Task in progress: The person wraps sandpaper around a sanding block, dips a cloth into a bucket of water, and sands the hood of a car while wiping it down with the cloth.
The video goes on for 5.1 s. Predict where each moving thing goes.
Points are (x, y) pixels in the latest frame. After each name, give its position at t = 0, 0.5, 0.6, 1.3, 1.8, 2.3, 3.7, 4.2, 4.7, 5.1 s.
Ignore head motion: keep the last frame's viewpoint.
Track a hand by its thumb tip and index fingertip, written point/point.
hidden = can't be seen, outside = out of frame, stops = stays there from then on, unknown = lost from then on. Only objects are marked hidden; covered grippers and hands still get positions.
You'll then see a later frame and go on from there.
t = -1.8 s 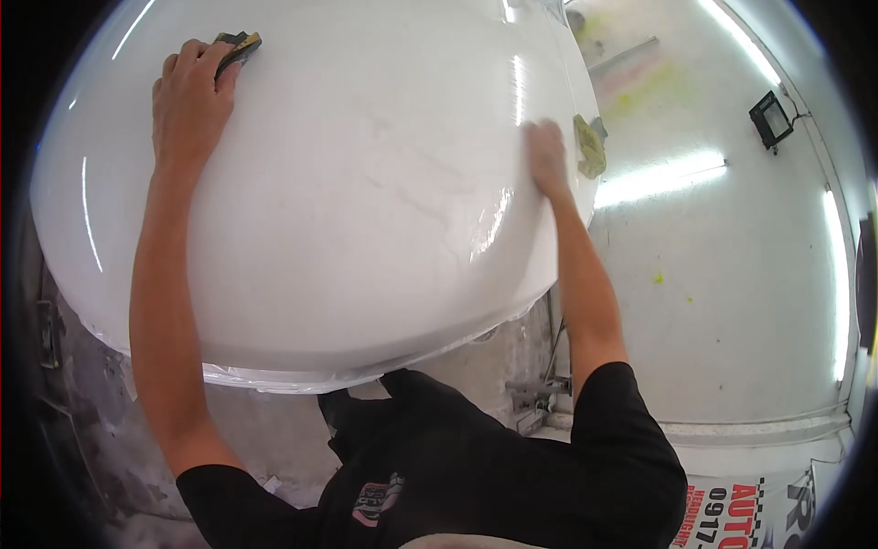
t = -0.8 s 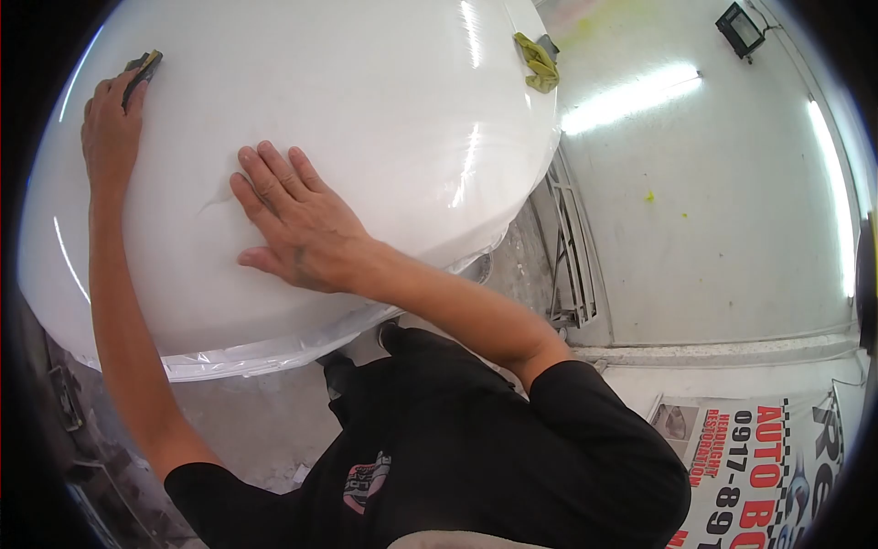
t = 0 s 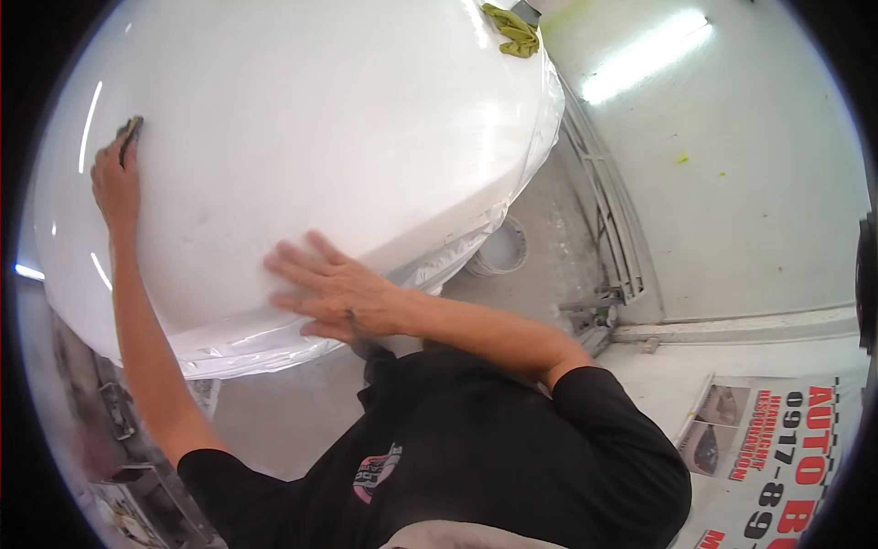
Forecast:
dark sanding block: (130, 136) (312, 109) (315, 104) (308, 112) (320, 113) (319, 111) (583, 255) (569, 272) (555, 271) (554, 273)
small yellow-backed sandpaper piece: (132, 128) (318, 99) (315, 94) (312, 100) (321, 100) (319, 98) (577, 260) (568, 256) (551, 259) (552, 260)
left hand: (130, 143)/(124, 133) (314, 121)/(309, 100) (317, 119)/(306, 101) (318, 122)/(300, 106) (327, 120)/(311, 103) (323, 121)/(311, 102) (579, 253)/(563, 230) (575, 275)/(559, 244) (551, 251)/(530, 230) (535, 272)/(532, 262)
right hand: (305, 329)/(274, 292) (541, 249)/(531, 243) (540, 293)/(530, 281) (636, 327)/(629, 319) (736, 320)/(753, 335) (737, 336)/(746, 343) (590, 254)/(576, 227) (573, 266)/(553, 258) (550, 275)/(546, 272) (548, 273)/(546, 272)

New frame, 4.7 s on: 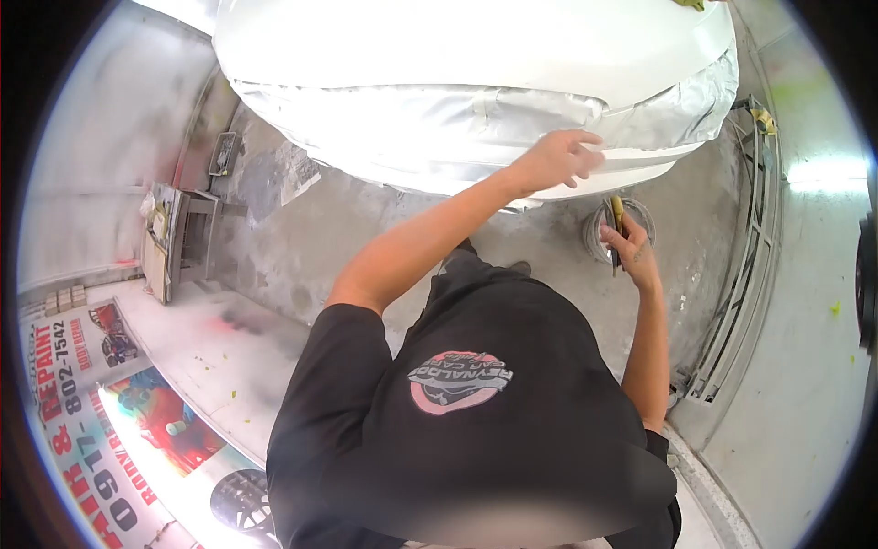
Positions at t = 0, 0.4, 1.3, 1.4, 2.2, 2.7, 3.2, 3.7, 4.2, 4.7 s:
dark sanding block: (615, 231) (623, 249) (626, 267) (621, 278) (603, 262) (587, 271) (596, 275) (596, 279) (548, 198) (508, 183)
small yellow-backed sandpaper piece: (619, 214) (630, 234) (633, 255) (626, 268) (606, 256) (590, 264) (600, 268) (601, 272) (544, 190) (502, 171)
left hand: (601, 171)/(599, 148) (583, 200)/(587, 188) (500, 216)/(498, 216) (463, 230)/(462, 227) (451, 299)/(447, 303) (458, 299)/(460, 293) (422, 334)/(439, 335) (421, 301)/(425, 296) (477, 205)/(485, 200) (502, 204)/(512, 175)
right hand: (604, 227)/(606, 227) (615, 241)/(617, 243) (616, 262)/(623, 265) (612, 280)/(620, 275) (596, 275)/(605, 253) (583, 284)/(588, 264) (592, 286)/(599, 274) (591, 286)/(602, 283) (534, 215)/(540, 188) (503, 210)/(520, 165)

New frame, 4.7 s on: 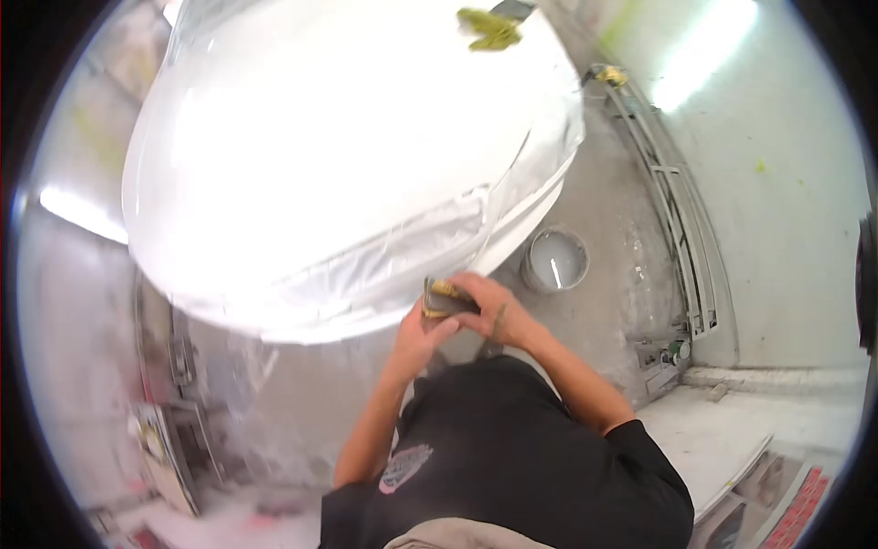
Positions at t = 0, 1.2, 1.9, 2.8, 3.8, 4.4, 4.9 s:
dark sanding block: (450, 299) (614, 419) (699, 286) hidden hidden (745, 244) (725, 187)
small yellow-backed sandpaper piece: (440, 292) (616, 415) (695, 278) hidden hidden (733, 238) (715, 186)
left hand: (456, 319)/(449, 290) (732, 403)/(735, 413) (763, 401)/(767, 399) (825, 350)/(819, 351) (828, 353)/(819, 362) (746, 248)/(739, 244) (723, 185)/(720, 180)
right hand: (458, 321)/(451, 280) (611, 420)/(617, 421) (698, 298)/(700, 288) (739, 227)/(738, 222) (755, 229)/(752, 221) (744, 252)/(746, 238) (732, 192)/(730, 181)

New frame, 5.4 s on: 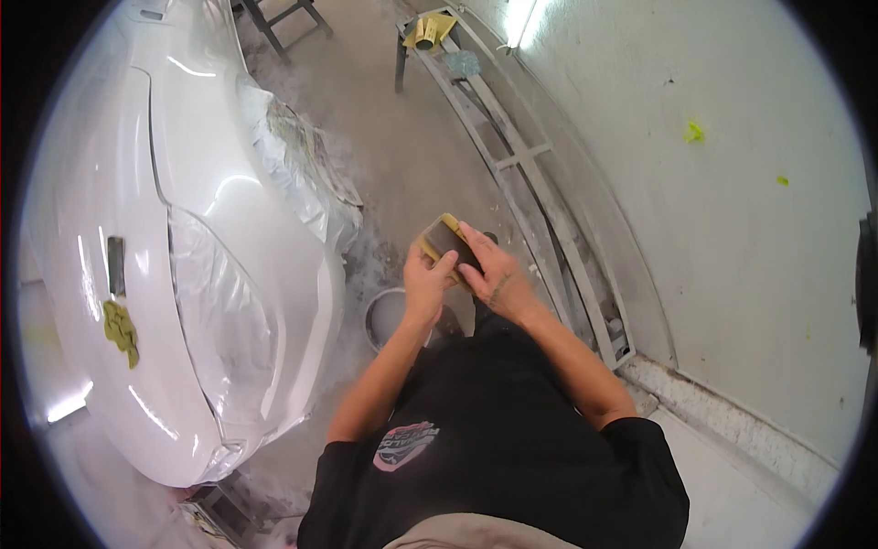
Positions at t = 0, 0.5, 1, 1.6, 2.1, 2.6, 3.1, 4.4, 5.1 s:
dark sanding block: (451, 247) (436, 120) (440, 65) (475, 49) (478, 58) (421, 36) (405, 26) (249, 233) (104, 213)
small yellow-backed sandpaper piece: (439, 240) (424, 137) (416, 77) (461, 55) (464, 65) (468, 62) (468, 62) hidden hidden
large gray sandpaper sheet with yellow back: (428, 33) (428, 33) (428, 33) (428, 33) (428, 33) (424, 31) (402, 24) (282, 317) (245, 275)
left hand: (453, 253)/(440, 233) (413, 127)/(413, 119) (402, 69)/(402, 67) (370, 89)/(371, 94) (348, 86)/(348, 91) (364, 68)/(363, 74) (373, 52)/(363, 52) (296, 328)/(291, 345) (250, 273)/(245, 294)
right hand: (465, 267)/(464, 228) (453, 119)/(444, 114) (444, 61)/(435, 62) (475, 47)/(475, 47) (479, 61)/(483, 62) (421, 30)/(423, 33) (411, 19)/(409, 23) (232, 206)/(233, 225) (112, 201)/(99, 201)

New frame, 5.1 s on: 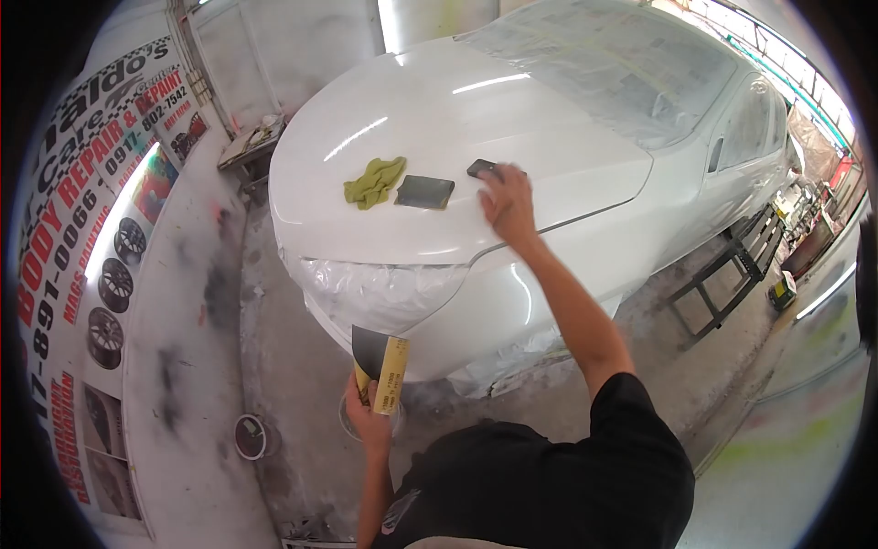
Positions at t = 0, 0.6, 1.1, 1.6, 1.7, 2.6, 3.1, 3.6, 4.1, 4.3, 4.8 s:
large gray sandpaper sheet with yellow back: (379, 366) (425, 347) (388, 369) (375, 363) (382, 369) (352, 395) (328, 410) (333, 417) (347, 403) (348, 410) (354, 416)
left hand: (371, 383)/(360, 368) (407, 366)/(388, 348) (370, 382)/(342, 361) (329, 384)/(331, 372) (331, 383)/(335, 372) (323, 376)/(332, 372) (327, 396)/(333, 381) (317, 399)/(325, 393) (314, 389)/(322, 380) (318, 398)/(324, 383) (340, 406)/(343, 400)
right hand: (482, 197)/(484, 178) (463, 339)/(448, 315) (423, 371)/(413, 344) (418, 336)/(420, 338) (425, 346)/(427, 347) (349, 369)/(354, 370) (311, 387)/(316, 368) (322, 402)/(308, 368) (358, 394)/(361, 377) (358, 399)/(356, 385) (348, 401)/(348, 377)

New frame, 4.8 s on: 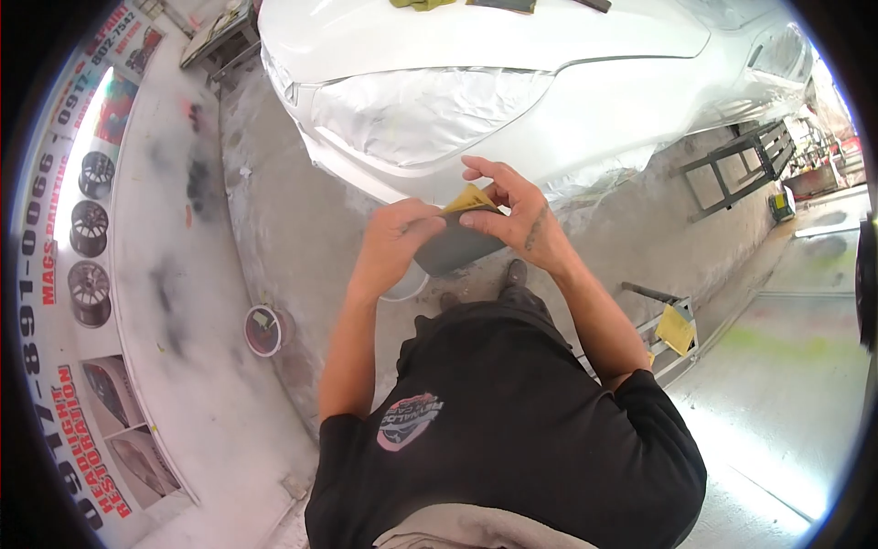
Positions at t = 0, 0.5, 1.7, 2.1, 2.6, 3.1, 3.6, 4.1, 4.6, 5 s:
large gray sandpaper sheet with yellow back: (460, 236) (471, 233) (461, 226) (460, 224) (463, 225) (453, 214) (449, 210) (439, 200) (431, 197) (445, 209)
left hand: (438, 226)/(438, 218) (453, 218)/(454, 201) (423, 194)/(423, 196) (420, 196)/(417, 202) (421, 197)/(418, 201) (410, 189)/(408, 195) (401, 184)/(400, 190) (390, 176)/(392, 182) (382, 175)/(383, 179) (398, 186)/(402, 192)
right hand: (466, 210)/(463, 176) (479, 201)/(478, 199) (490, 194)/(489, 175) (498, 191)/(496, 189) (501, 180)/(500, 192) (490, 200)/(488, 203) (482, 209)/(489, 216) (474, 217)/(486, 229) (473, 225)/(492, 247) (481, 220)/(503, 242)

